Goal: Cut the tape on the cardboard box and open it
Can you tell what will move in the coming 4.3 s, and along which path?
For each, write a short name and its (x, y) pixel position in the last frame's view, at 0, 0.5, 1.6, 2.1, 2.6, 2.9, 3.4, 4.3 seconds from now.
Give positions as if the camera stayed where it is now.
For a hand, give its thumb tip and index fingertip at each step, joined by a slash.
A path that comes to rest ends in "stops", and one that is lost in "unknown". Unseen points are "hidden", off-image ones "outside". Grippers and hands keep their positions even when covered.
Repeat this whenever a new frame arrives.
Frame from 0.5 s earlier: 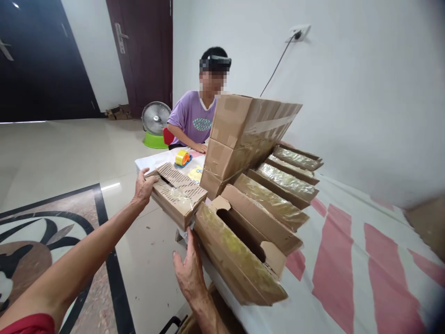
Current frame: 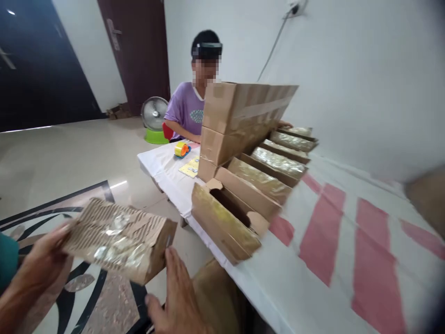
cardboard box with torn corrugated top: (120, 241) outside outside outside outside outside outside outside
open cardboard box with yellowish taped flap: (228, 218) (228, 218) (231, 222) (251, 215) (259, 198) (250, 200) stops
right hand: (153, 294)/(169, 250) outside outside outside outside outside outside outside

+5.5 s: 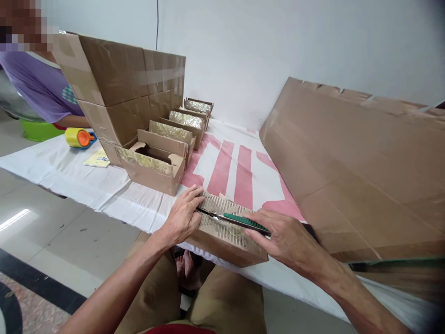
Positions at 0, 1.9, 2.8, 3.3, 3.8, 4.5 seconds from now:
cardboard box with torn corrugated top: (224, 230) (228, 226) (230, 227) (226, 227) (234, 226) (234, 228)
green utility knife: (243, 223) (305, 231) (289, 238) (283, 250) stops
strip of clear tape: (244, 220) (244, 220) (244, 220) (234, 224) (322, 241) (245, 271)
left hand: (192, 214)/(206, 200) (194, 216)/(205, 201) (200, 217)/(208, 203) (201, 218)/(208, 202) (204, 215)/(209, 200) (257, 281)/(241, 284)
right hand: (248, 226)/(237, 218) (302, 237)/(296, 234) (294, 246)/(288, 238) (243, 229)/(247, 225) (342, 246)/(336, 249) (260, 269)/(254, 271)

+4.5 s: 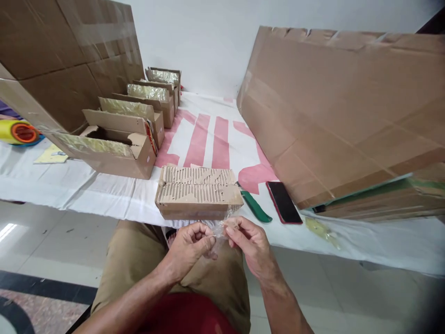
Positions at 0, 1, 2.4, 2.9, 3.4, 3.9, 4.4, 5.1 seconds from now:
strip of clear tape: (220, 231) (192, 244) (215, 244) (203, 251) (208, 249) (197, 215) (193, 191) (190, 184)
left hand: (222, 236)/(212, 242) (193, 239)/(183, 246) (207, 248)/(202, 258) (200, 253)/(197, 255) (202, 251)/(199, 256) (178, 215)/(180, 219) (173, 189)/(181, 195) (176, 197)/(183, 177)
right hand: (227, 226)/(223, 229) (278, 211)/(273, 216) (323, 227)/(315, 222) (346, 225)/(336, 224) (218, 243)/(214, 245) (218, 214)/(212, 218) (214, 189)/(204, 197) (212, 181)/(201, 184)

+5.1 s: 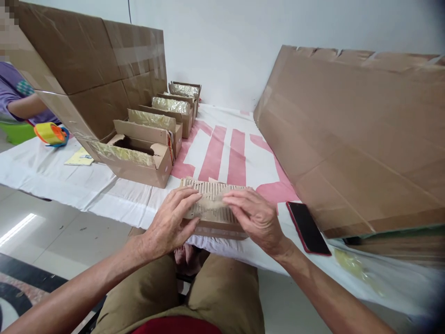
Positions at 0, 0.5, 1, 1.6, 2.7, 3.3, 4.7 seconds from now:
cardboard box with torn corrugated top: (214, 208) (215, 206) (218, 208) (218, 210) (224, 208) (228, 216) (216, 215)
strip of clear tape: (212, 203) (215, 213) (217, 214) (223, 220) (223, 220) hidden hidden
left hand: (195, 214)/(205, 196) (200, 228)/(215, 222) (202, 237)/(216, 221) (199, 238)/(214, 223) (199, 235)/(218, 217) (199, 234)/(217, 235) (182, 249)/(197, 242)
right hand: (235, 202)/(223, 204) (233, 222)/(219, 220) (227, 238)/(218, 217) (248, 247)/(242, 228) (245, 174)/(239, 176) (252, 178)/(246, 179) (236, 188)/(230, 188)

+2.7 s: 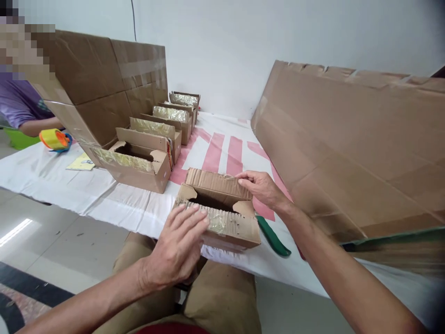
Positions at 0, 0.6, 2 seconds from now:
cardboard box with torn corrugated top: (218, 212) (220, 219) (211, 219)
left hand: (194, 238)/(212, 220) (193, 237)/(210, 238) (176, 252)/(191, 245)
right hand: (239, 180)/(233, 181) (246, 183)/(240, 184) (230, 193)/(225, 193)

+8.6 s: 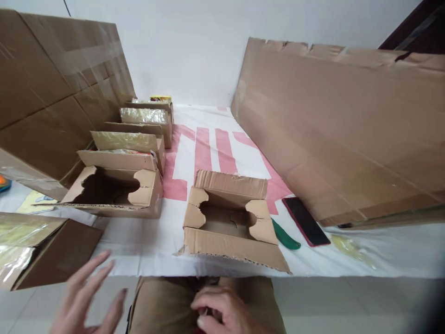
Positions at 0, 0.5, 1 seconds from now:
right hand: (199, 319)/(187, 316) (279, 261)/(294, 214) (270, 214)/(270, 191)

